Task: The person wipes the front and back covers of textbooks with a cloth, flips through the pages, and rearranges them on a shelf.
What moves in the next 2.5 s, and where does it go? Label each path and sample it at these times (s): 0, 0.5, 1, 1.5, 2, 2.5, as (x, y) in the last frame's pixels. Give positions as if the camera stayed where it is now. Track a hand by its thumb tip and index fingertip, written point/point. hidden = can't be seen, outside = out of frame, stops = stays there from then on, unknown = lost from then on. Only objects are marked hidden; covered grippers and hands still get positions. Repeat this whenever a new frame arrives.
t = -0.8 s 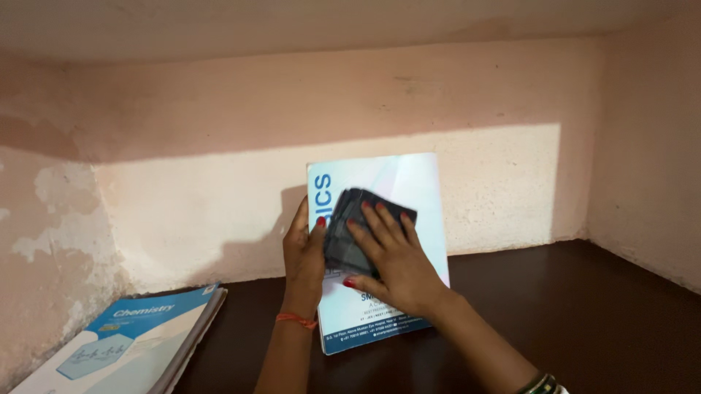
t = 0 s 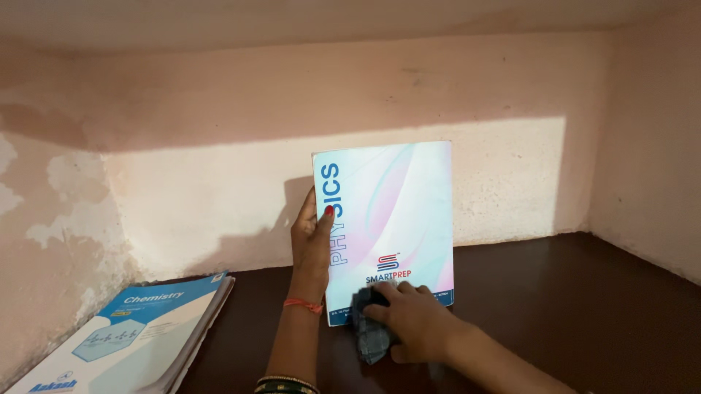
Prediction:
dark grey cloth: (372, 323) (366, 189) (374, 211) (468, 150) (443, 158) (338, 199)
right hand: (394, 365)/(367, 319) (369, 221)/(376, 170) (403, 235)/(376, 206) (454, 172)/(474, 137) (438, 187)/(452, 141) (369, 216)/(350, 180)

